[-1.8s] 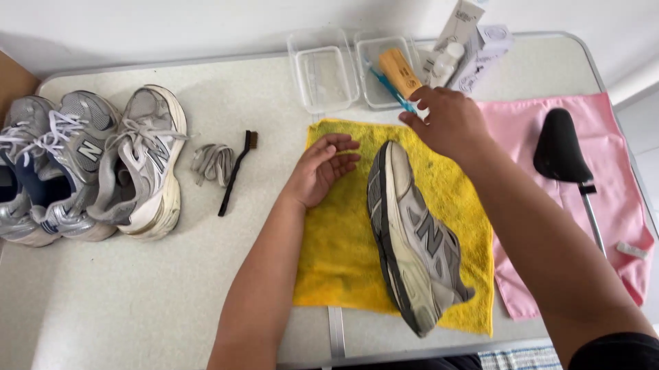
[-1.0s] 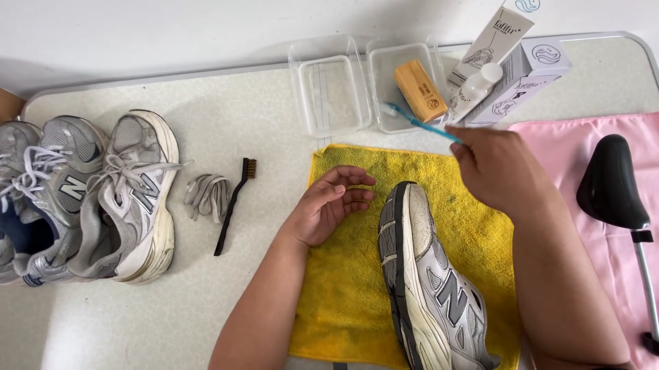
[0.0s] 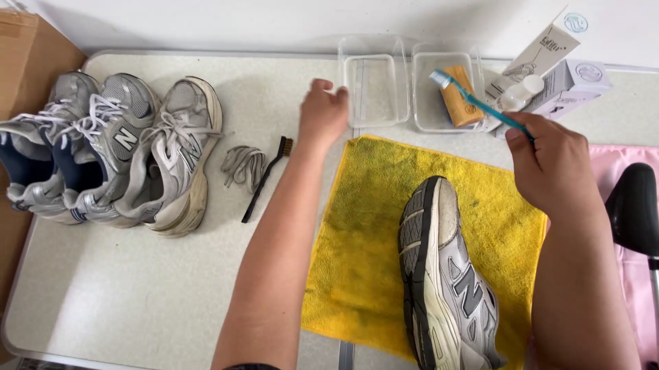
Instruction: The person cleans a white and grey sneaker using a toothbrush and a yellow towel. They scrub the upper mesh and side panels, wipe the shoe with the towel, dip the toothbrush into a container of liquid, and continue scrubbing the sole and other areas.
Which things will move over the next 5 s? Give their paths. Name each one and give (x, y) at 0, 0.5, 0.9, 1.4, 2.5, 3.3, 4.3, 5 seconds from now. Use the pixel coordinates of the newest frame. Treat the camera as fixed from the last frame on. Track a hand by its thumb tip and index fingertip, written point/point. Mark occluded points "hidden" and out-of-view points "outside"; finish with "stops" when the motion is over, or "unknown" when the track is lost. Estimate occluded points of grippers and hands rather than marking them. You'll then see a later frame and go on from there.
teal toothbrush: (486, 107) (501, 110) (432, 186) (429, 180) (425, 153) (421, 152) (407, 148) (418, 160)
clear plastic container of soapy liquid: (374, 84) (364, 126) (358, 205) (366, 209) (357, 204) stops
left hand: (344, 90)/(335, 87) (328, 137)/(325, 157) (313, 207)/(302, 230) (323, 196)/(308, 216) (323, 183)/(314, 200) (324, 183)/(316, 199) (324, 183)/(319, 195) (322, 184)/(320, 195)
right hand: (514, 133)/(508, 114) (540, 135)/(521, 115) (481, 188)/(461, 174) (476, 180)/(462, 173) (463, 123)/(446, 129) (458, 123)/(442, 128) (439, 114)/(434, 120) (445, 125)/(442, 134)

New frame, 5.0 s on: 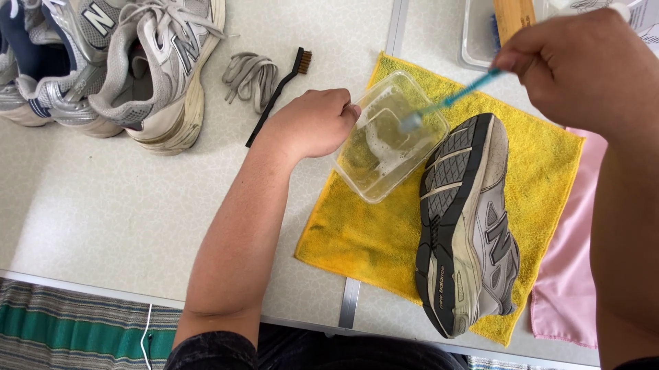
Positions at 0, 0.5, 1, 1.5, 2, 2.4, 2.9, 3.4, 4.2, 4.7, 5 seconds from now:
teal toothbrush: (463, 92) (466, 92) (462, 100) (467, 107) (462, 106) (455, 123) (468, 97) (455, 134) (474, 99) (458, 107) (458, 101)
right hand: (510, 49)/(499, 63) (511, 47)/(503, 62) (507, 54)/(504, 65) (505, 65)/(521, 88) (494, 69)/(509, 83) (495, 85)/(497, 98) (525, 64)/(511, 72) (510, 115)/(498, 113) (530, 88)/(522, 88) (510, 96)/(503, 99) (508, 96)/(506, 106)

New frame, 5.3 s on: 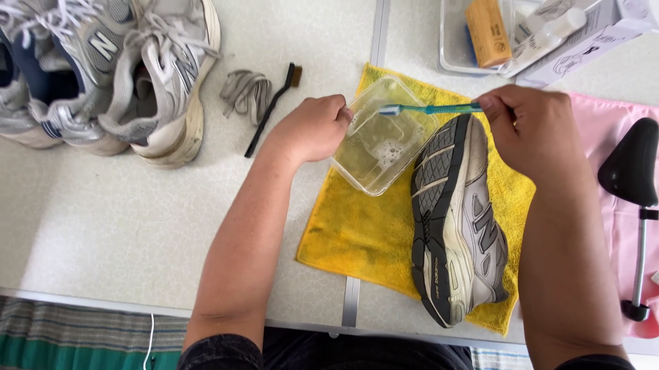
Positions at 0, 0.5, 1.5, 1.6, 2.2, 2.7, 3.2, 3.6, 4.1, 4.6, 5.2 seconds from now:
teal toothbrush: (441, 109) (460, 65) (453, 38) (454, 39) (449, 48) (463, 53) (488, 49) (565, 187) (553, 208) (555, 203) (559, 202)
clear plastic container of soapy liquid: (383, 135) (395, 58) (401, 16) (398, 22) stops
white and grey sneaker without laces: (458, 221) (458, 221) (458, 221) (458, 221) (458, 221) (458, 221) (458, 221) (458, 221) (458, 221) (452, 212) (400, 206)
left hand: (346, 110)/(343, 127) (356, 55)/(359, 76) (375, 40)/(361, 23) (375, 41)/(362, 25) (372, 49)/(358, 38) (364, 48)/(360, 35) (353, 41)/(344, 22) (368, 36)/(355, 1) (524, 262)/(534, 242) (497, 305)/(510, 307) (468, 298)/(447, 302)
right hand: (488, 100)/(483, 104) (509, 77)/(497, 65) (476, 60)/(475, 47) (477, 59)/(479, 49) (482, 59)/(478, 75) (510, 61)/(490, 52) (525, 85)/(526, 68) (587, 236)/(580, 227) (577, 244)/(570, 241) (576, 239)/(569, 232) (575, 241)/(574, 235)

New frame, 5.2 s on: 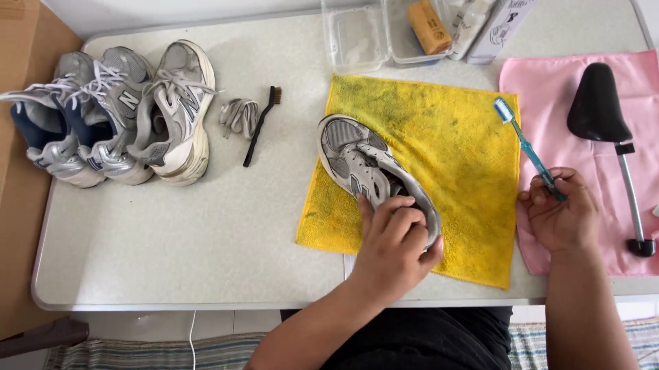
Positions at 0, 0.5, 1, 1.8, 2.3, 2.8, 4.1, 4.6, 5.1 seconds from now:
teal toothbrush: (530, 151) (545, 163) (552, 174) (551, 188) (519, 182) (518, 182) (547, 177) (552, 186) (519, 187)
white and grey sneaker without laces: (373, 175) (394, 192) (418, 174) (429, 171) (411, 183) (412, 185) (475, 195) (412, 110) (402, 119)
left hand: (438, 236)/(419, 242) (332, 201)/(344, 175) (349, 144)/(367, 145) (367, 147)/(344, 162) (369, 213)/(364, 231) (415, 187)/(395, 171) (456, 121)/(472, 97) (321, 119)/(318, 126) (326, 107)/(321, 130)
right hand: (556, 184)/(553, 178) (547, 198)/(554, 186) (564, 191)/(559, 188) (568, 194)/(561, 201) (541, 184)/(532, 191) (536, 184)/(529, 189) (564, 178)/(559, 185) (566, 186)/(557, 193) (502, 202)/(482, 213)

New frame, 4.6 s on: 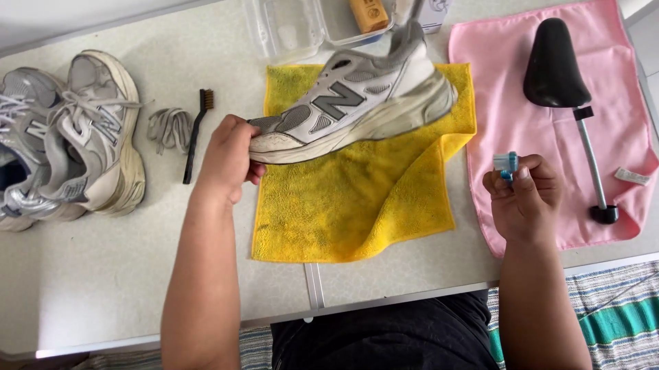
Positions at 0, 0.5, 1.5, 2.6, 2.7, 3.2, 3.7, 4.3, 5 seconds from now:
teal toothbrush: (508, 171) (472, 178) (462, 217) (456, 202) (450, 222) (446, 190) (456, 178) (466, 156) (414, 116)
white and grey sneaker without laces: (355, 103) (348, 112) (338, 113) (382, 158) (386, 167) (373, 158) (370, 159) (365, 157) (357, 174)
yellow towel: (355, 168) (355, 168) (369, 174) (356, 173) stops
left hand: (252, 130)/(251, 138) (256, 115)/(258, 139) (274, 206)/(278, 176) (323, 228)/(310, 217) (320, 227)/(307, 209) (306, 214)/(311, 177) (309, 216)/(313, 180) (316, 220)/(312, 188) (306, 191)/(311, 178)
right hand: (521, 170)/(514, 177) (455, 197)/(438, 208) (461, 240)/(450, 243) (475, 228)/(459, 230) (467, 228)/(448, 220) (475, 189)/(480, 192) (484, 182)/(507, 201) (495, 147)/(511, 169) (426, 105)/(452, 93)

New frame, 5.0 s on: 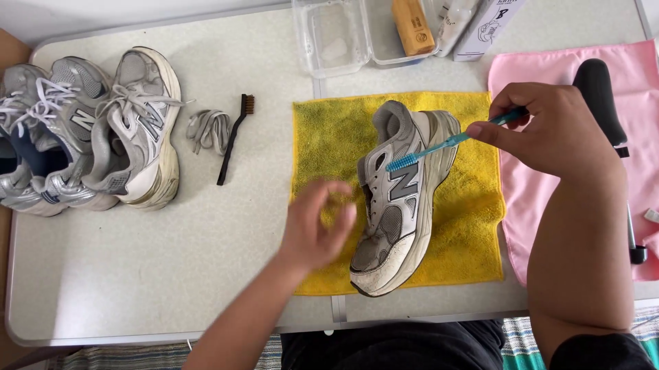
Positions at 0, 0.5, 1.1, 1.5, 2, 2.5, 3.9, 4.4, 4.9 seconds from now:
teal toothbrush: (455, 140) (456, 153) (455, 147) (464, 128) (444, 175) (459, 159) (445, 195) (441, 206) (441, 225)
white and grey sneaker without laces: (402, 193) (387, 186) (383, 185) (384, 184) (385, 184) (383, 184) (390, 183) stops
left hand: (351, 206)/(353, 193) (381, 157)/(384, 143) (379, 158)/(376, 148) (379, 158)/(378, 148) (380, 159)/(375, 150) (379, 159)/(375, 147) (382, 158)/(379, 143) (383, 157)/(380, 136) (381, 158)/(380, 142)
right hand: (470, 130)/(495, 121) (462, 147)/(495, 131) (463, 145)/(489, 126) (472, 125)/(511, 111) (446, 172)/(475, 162) (466, 152)/(496, 143) (449, 190)/(482, 169) (443, 201)/(487, 183) (445, 222)/(489, 205)

